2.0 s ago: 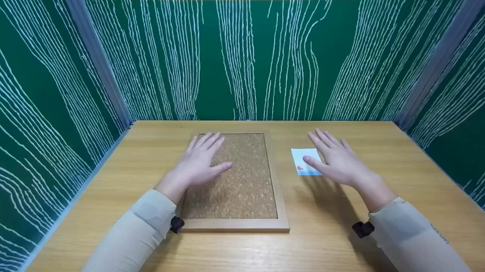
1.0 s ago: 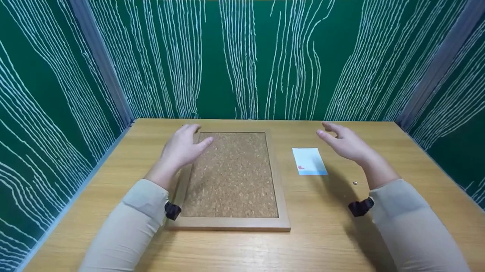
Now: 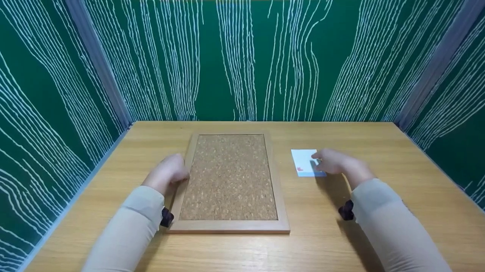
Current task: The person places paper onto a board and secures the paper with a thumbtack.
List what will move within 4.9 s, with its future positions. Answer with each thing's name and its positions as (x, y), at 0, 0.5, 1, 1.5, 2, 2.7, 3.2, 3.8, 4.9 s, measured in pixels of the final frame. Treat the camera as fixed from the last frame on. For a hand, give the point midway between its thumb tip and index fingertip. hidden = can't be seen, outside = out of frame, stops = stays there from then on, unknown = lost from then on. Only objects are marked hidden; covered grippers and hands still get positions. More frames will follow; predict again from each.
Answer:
white note paper with blue border: (308, 163) (306, 167) (304, 175) (304, 174) (304, 175) (304, 172) (305, 168) (303, 158) (288, 143)
right hand: (322, 161) (320, 170) (317, 175) (319, 166) (318, 166) (317, 162) (321, 158) (323, 148) (311, 135)

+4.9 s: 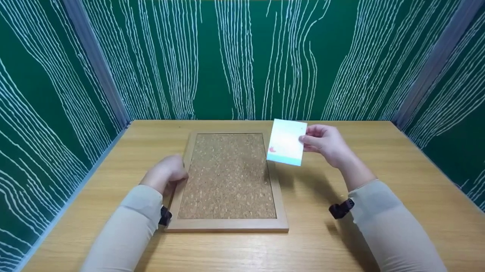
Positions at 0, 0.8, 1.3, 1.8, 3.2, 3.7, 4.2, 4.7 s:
white note paper with blue border: (286, 142) (259, 155) (251, 169) (248, 179) (245, 182) stops
left hand: (194, 174) (192, 175) (192, 175) (193, 176) (194, 175) (195, 172) (206, 142) (235, 151)
right hand: (310, 134) (281, 146) (271, 156) (268, 168) (261, 176) (263, 171) (273, 152) (286, 147)

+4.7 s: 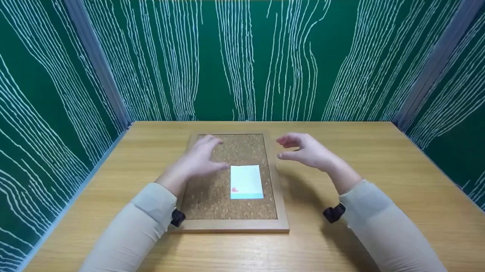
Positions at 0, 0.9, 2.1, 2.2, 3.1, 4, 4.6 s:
left hand: (236, 151) (248, 177) (246, 187) stops
right hand: (287, 147) (320, 150) (357, 161) (360, 164) (364, 183) stops

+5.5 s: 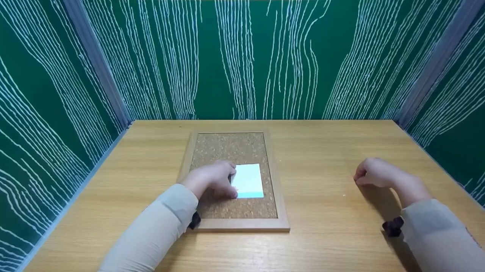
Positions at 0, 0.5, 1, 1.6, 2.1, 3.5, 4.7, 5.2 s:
small metal thumbtack: (355, 181) (351, 170) (347, 169) (343, 175) (340, 177) stops
right hand: (366, 181) (360, 171) (356, 170) (354, 177) (353, 180) (354, 170) (351, 179) (353, 179)

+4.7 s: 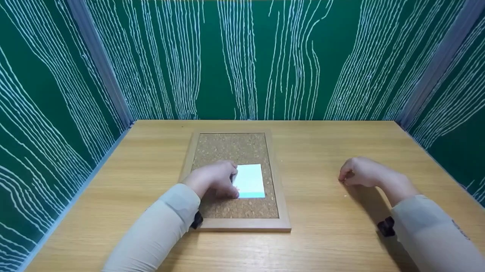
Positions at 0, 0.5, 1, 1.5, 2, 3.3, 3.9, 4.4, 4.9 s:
small metal thumbtack: (341, 181) (343, 181) (343, 181) (338, 179) (327, 167) (322, 147) (302, 140) (286, 135) (273, 138)
right hand: (353, 180) (355, 180) (355, 181) (350, 178) (338, 167) (334, 148) (312, 141) (297, 135) (284, 138)

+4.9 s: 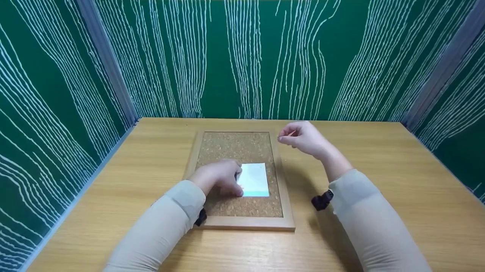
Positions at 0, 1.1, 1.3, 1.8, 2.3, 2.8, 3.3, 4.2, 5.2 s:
small metal thumbtack: (278, 137) (258, 166) stops
right hand: (289, 137) (269, 166) (267, 166) stops

